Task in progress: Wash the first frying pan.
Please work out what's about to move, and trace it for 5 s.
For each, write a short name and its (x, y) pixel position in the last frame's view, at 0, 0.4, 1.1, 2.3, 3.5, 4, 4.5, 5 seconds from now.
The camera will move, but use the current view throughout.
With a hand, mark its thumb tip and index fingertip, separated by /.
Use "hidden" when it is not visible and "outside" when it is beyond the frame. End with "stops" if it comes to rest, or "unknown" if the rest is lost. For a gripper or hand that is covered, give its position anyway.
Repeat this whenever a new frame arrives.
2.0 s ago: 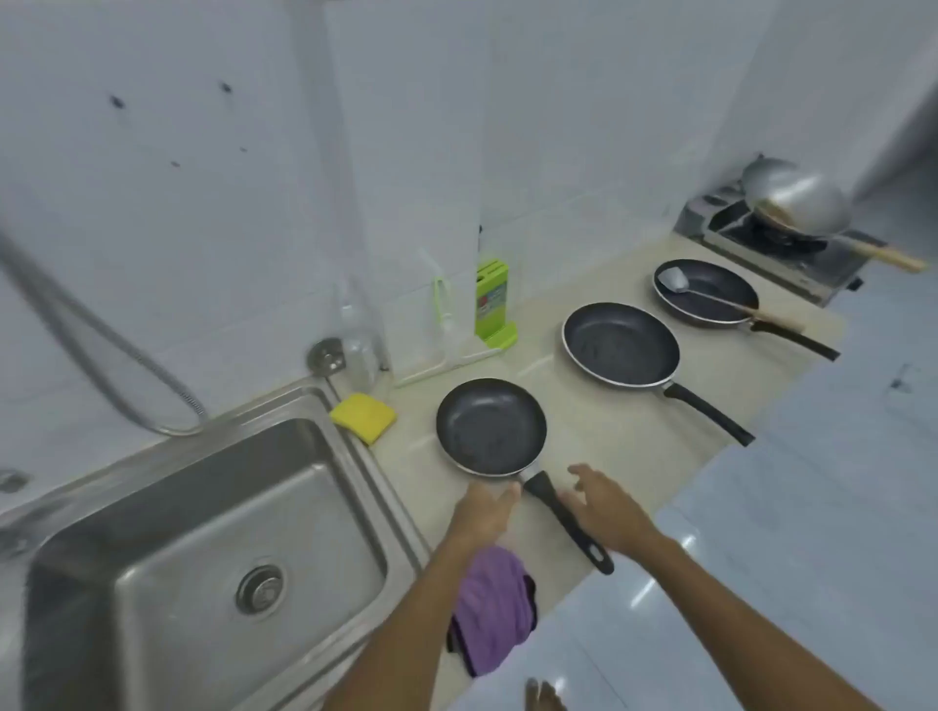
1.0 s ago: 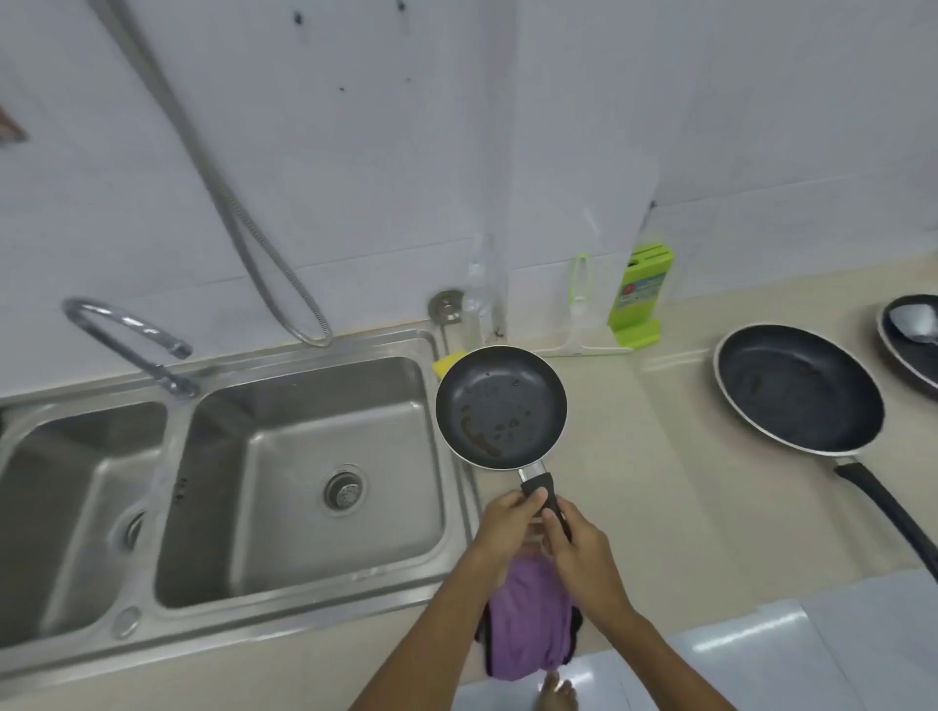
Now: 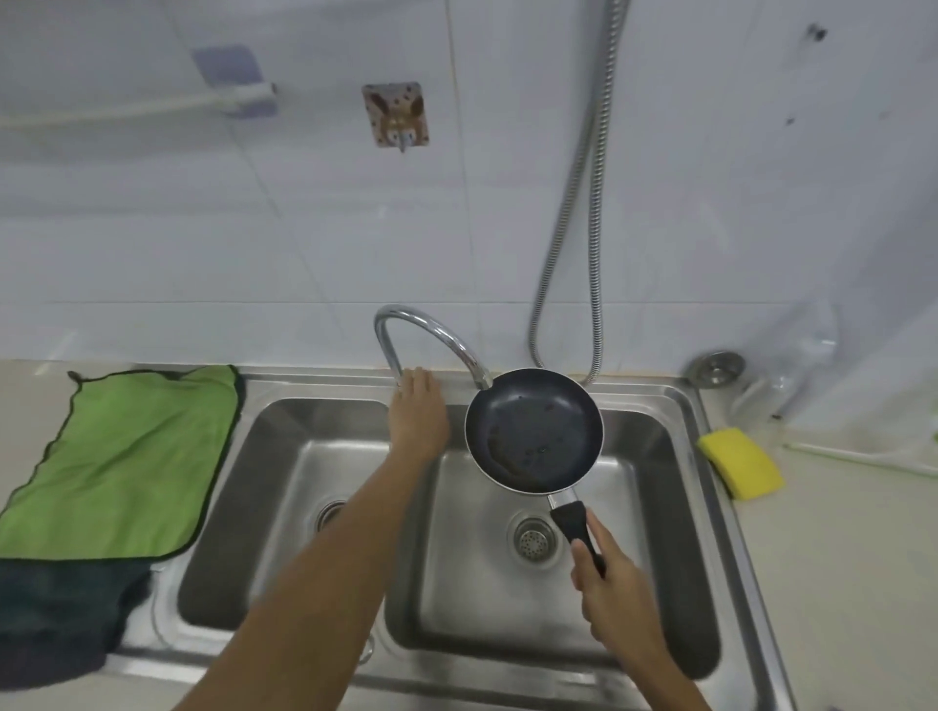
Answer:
small black frying pan: (533, 431) (522, 439) (531, 455) (533, 442) (549, 472) (556, 472) (542, 472) (532, 480)
yellow sponge: (740, 463) (740, 463) (740, 463) (740, 463) (732, 449) (592, 442) (515, 464) (525, 457)
chrome faucet handle: (412, 384) (418, 407) (418, 407) (414, 390) stops
left hand: (430, 404)/(420, 372) (409, 489)/(402, 443) (416, 481)/(403, 446) (425, 408)/(420, 382) (558, 569)/(579, 588) (546, 554)/(544, 599) (508, 550)/(502, 582) (496, 558)/(488, 590)
right hand: (574, 543)/(581, 504) (569, 541)/(571, 504) (588, 556)/(588, 519) (580, 548)/(587, 507) (733, 490)/(754, 472) (610, 470)/(605, 440) (544, 488)/(533, 478) (544, 482)/(531, 467)

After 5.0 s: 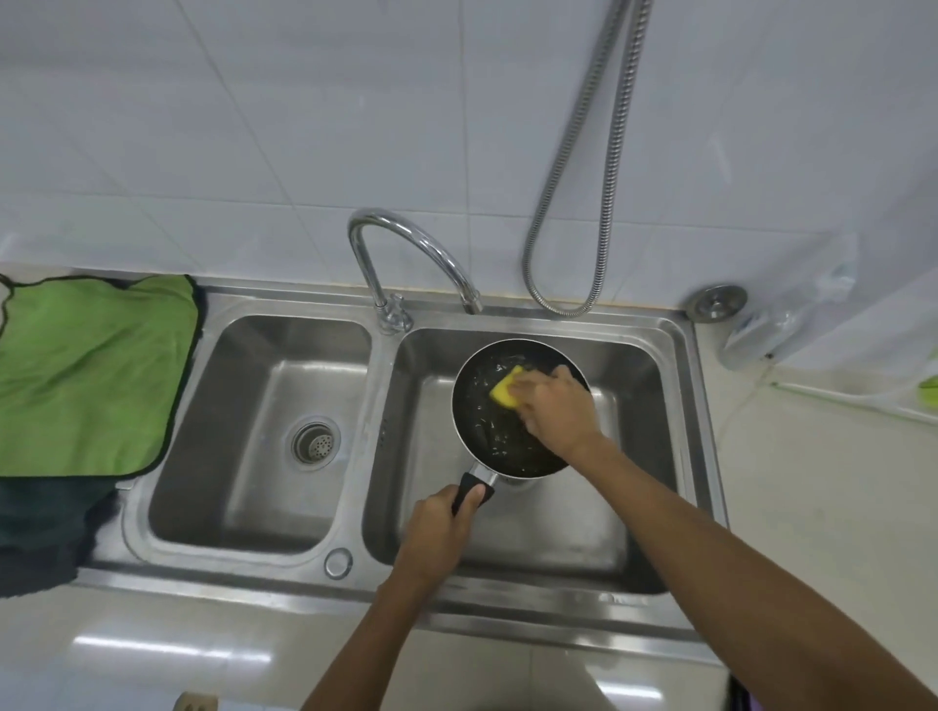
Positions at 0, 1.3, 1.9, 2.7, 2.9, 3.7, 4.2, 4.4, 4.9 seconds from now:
small black frying pan: (519, 410) (523, 412) (519, 411) (538, 428) (531, 423) (536, 432) (539, 444) (532, 435) (534, 435)
yellow sponge: (511, 387) (529, 391) (531, 414) (513, 401) (537, 429) (512, 403) (518, 415) (539, 437) (540, 417)
left hand: (478, 486)/(467, 515) (487, 491)/(472, 519) (486, 494)/(468, 521) (488, 504)/(482, 532) (480, 498)/(476, 530) (486, 510)/(486, 545) (493, 515)/(490, 552) (491, 504)/(486, 540) (495, 502)/(491, 533)
right hand: (530, 412)/(517, 397) (542, 418)/(535, 393) (542, 437)/(530, 412) (532, 422)/(519, 399) (547, 456)/(535, 426) (522, 432)/(513, 397) (517, 445)/(517, 412) (545, 468)/(533, 440) (538, 450)/(546, 419)

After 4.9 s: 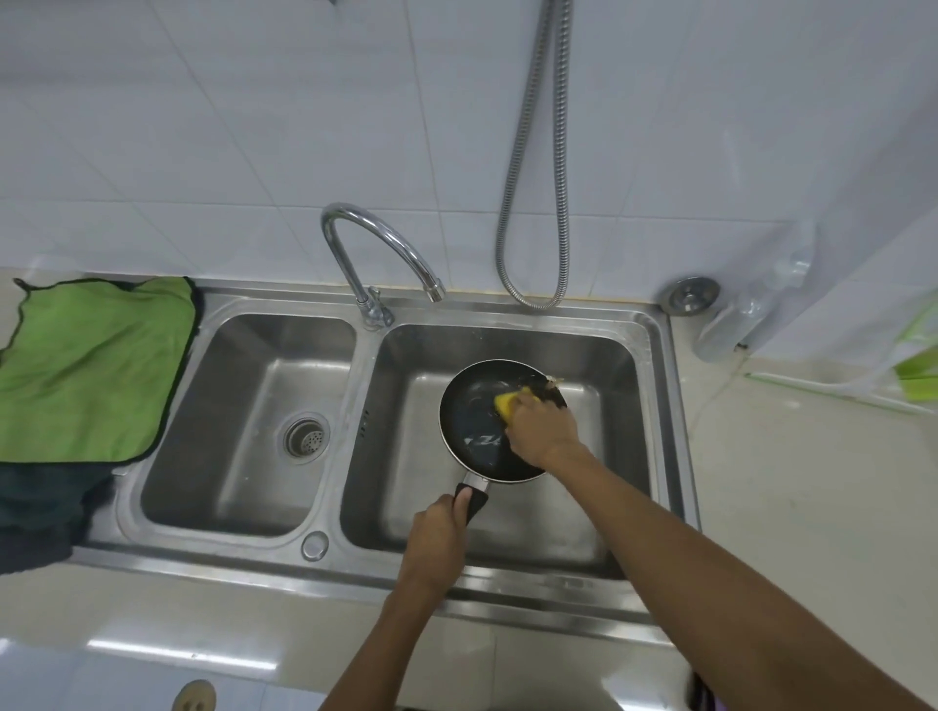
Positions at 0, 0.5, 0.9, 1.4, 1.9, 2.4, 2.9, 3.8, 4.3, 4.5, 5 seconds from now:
small black frying pan: (503, 421) (483, 416) (461, 404) (468, 410) (498, 396) (488, 395) (512, 371) (516, 371) (492, 342) (486, 362) (492, 351)
yellow sponge: (510, 405) (513, 399) (579, 397) (571, 394) (705, 385) (708, 395) stops
left hand: (462, 485)/(459, 516) (445, 482)/(443, 516) (429, 477)/(433, 514) (439, 485)/(444, 524) (472, 467)/(480, 508) (499, 472)/(532, 490) (543, 453)/(570, 469) (376, 323)/(378, 308) (405, 417)/(410, 413) (481, 469)/(492, 482) (521, 446)/(532, 450)
right hand: (510, 438)/(520, 409) (515, 387)/(497, 357) (576, 358)/(570, 384) (571, 386)/(570, 406) (665, 402)/(687, 382) (520, 485)/(524, 508) (538, 456)/(542, 472) (555, 467)/(562, 458) (529, 436)/(511, 431) (538, 451)/(522, 431) (536, 439)/(527, 413)

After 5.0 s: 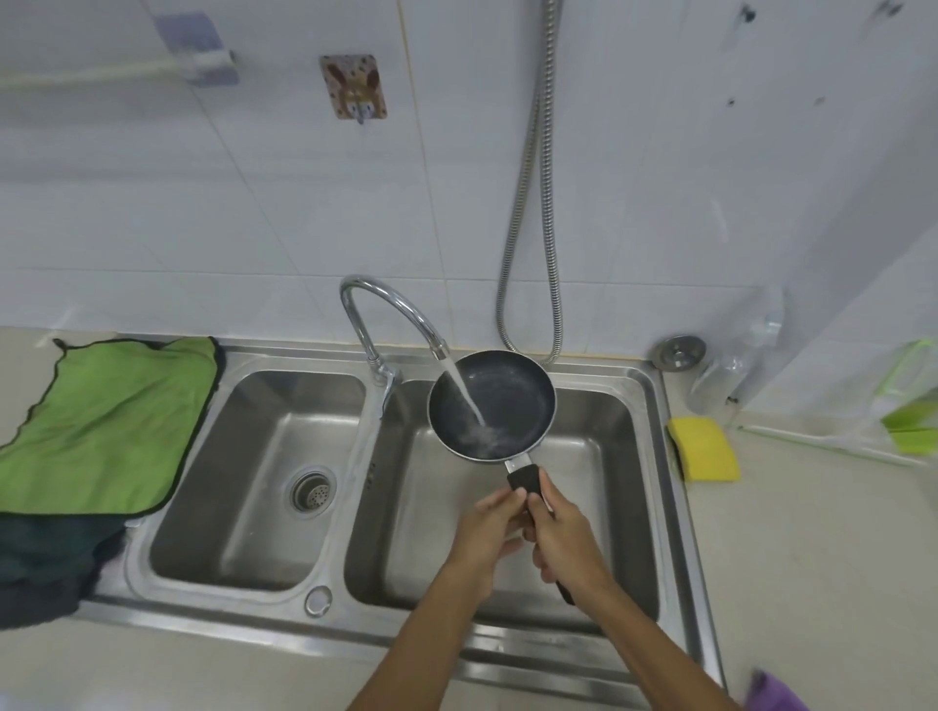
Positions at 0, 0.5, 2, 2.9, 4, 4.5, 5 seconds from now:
small black frying pan: (492, 406) (485, 399) (495, 421) (516, 386) (564, 383) (534, 426) (483, 468)
left hand: (521, 498)/(532, 502) (525, 489)/(528, 489) (513, 523)/(515, 514) (381, 391)/(383, 389) (444, 529)/(446, 520) (469, 572)/(479, 570) (536, 587)/(540, 585)
right hand: (535, 491)/(525, 464) (531, 482)/(526, 449) (539, 523)/(550, 478) (598, 500)/(605, 463) (630, 538)/(643, 494) (551, 577)/(568, 562) (536, 608)/(523, 593)

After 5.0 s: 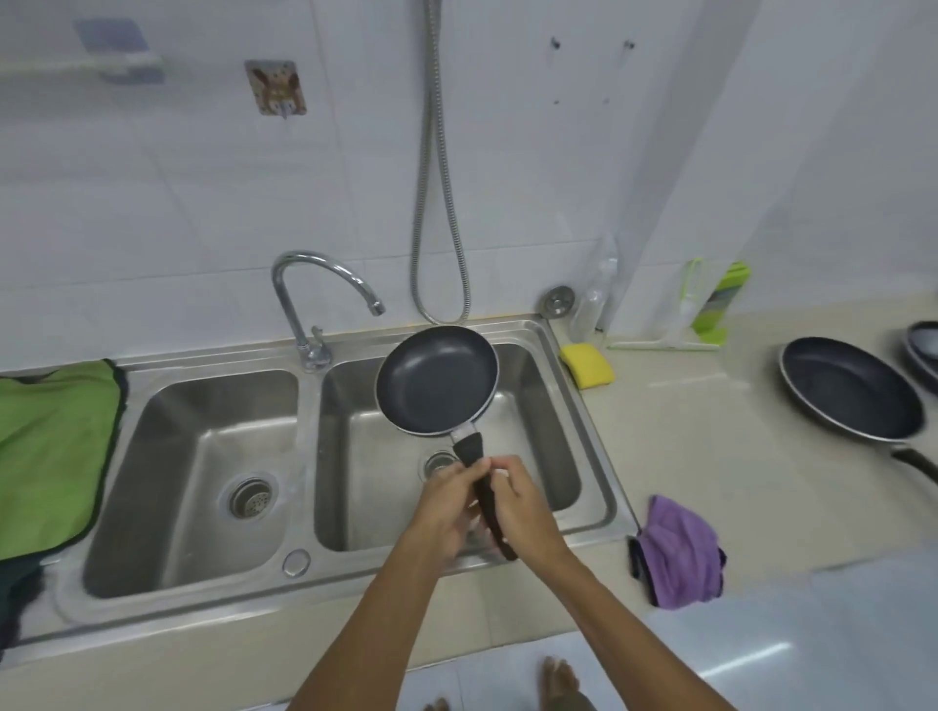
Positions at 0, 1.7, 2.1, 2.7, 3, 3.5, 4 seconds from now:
small black frying pan: (437, 381) (511, 362) (537, 355) (501, 343) (512, 342) (509, 342) (500, 370)
purple cloth with black trim: (679, 553) (459, 362) (503, 330) (497, 331) (471, 342) (496, 328) (471, 359)
left hand: (495, 462)/(497, 463) (487, 439)/(483, 445) (504, 427)/(497, 434) (492, 419)/(485, 429) (493, 422)/(481, 424) (492, 421)/(487, 430) (479, 438)/(480, 438)
right hand: (499, 466)/(487, 463) (443, 384)/(428, 357) (476, 331)/(491, 302) (492, 344)/(486, 313) (472, 358)/(461, 327) (477, 339)/(487, 313) (477, 342)/(467, 344)

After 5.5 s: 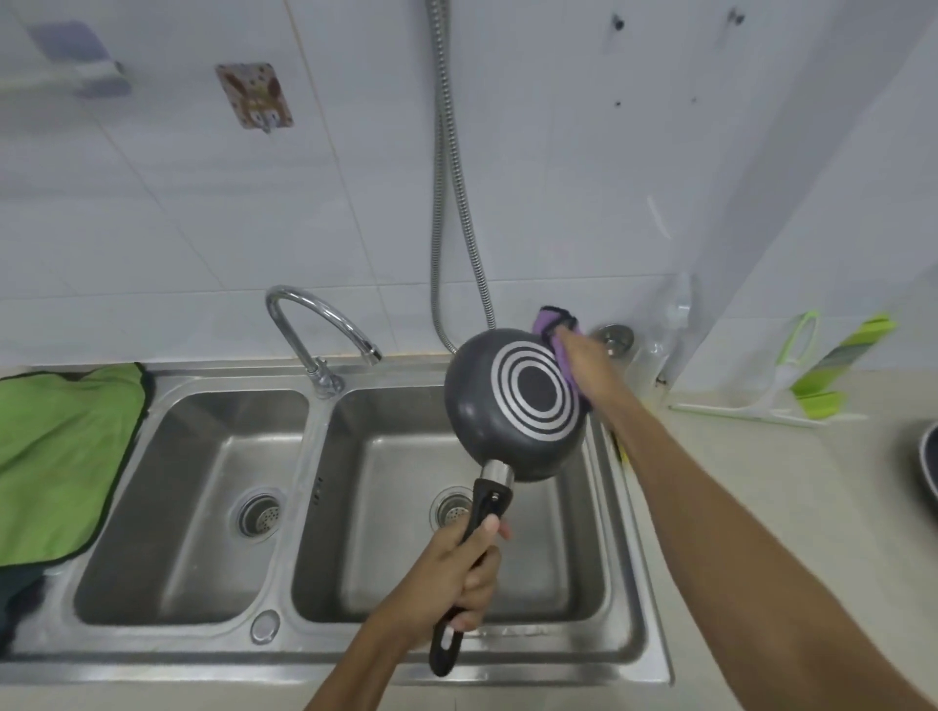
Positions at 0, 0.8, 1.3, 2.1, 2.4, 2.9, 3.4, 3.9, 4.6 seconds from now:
small black frying pan: (516, 405) (461, 399) (476, 436) (492, 432) (497, 460) (592, 486) (871, 537) (873, 545) (845, 546)
purple cloth with black trim: (555, 334) (501, 411) (501, 425) (475, 483) (616, 563) (687, 661) (692, 677) stops
left hand: (497, 519)/(508, 541) (487, 509)/(479, 527) (469, 539)/(457, 535) (438, 557)/(426, 538) (467, 579)/(451, 574) (587, 612)/(564, 629) (877, 692)/(883, 700) (902, 690)/(891, 682) (893, 692)/(884, 684)
right hand: (560, 335)/(550, 360) (481, 434)/(473, 402) (494, 398)/(480, 381) (483, 483)/(499, 497) (619, 534)/(638, 564) (679, 696)/(664, 640) outside outside/(890, 697) outside/(882, 697)

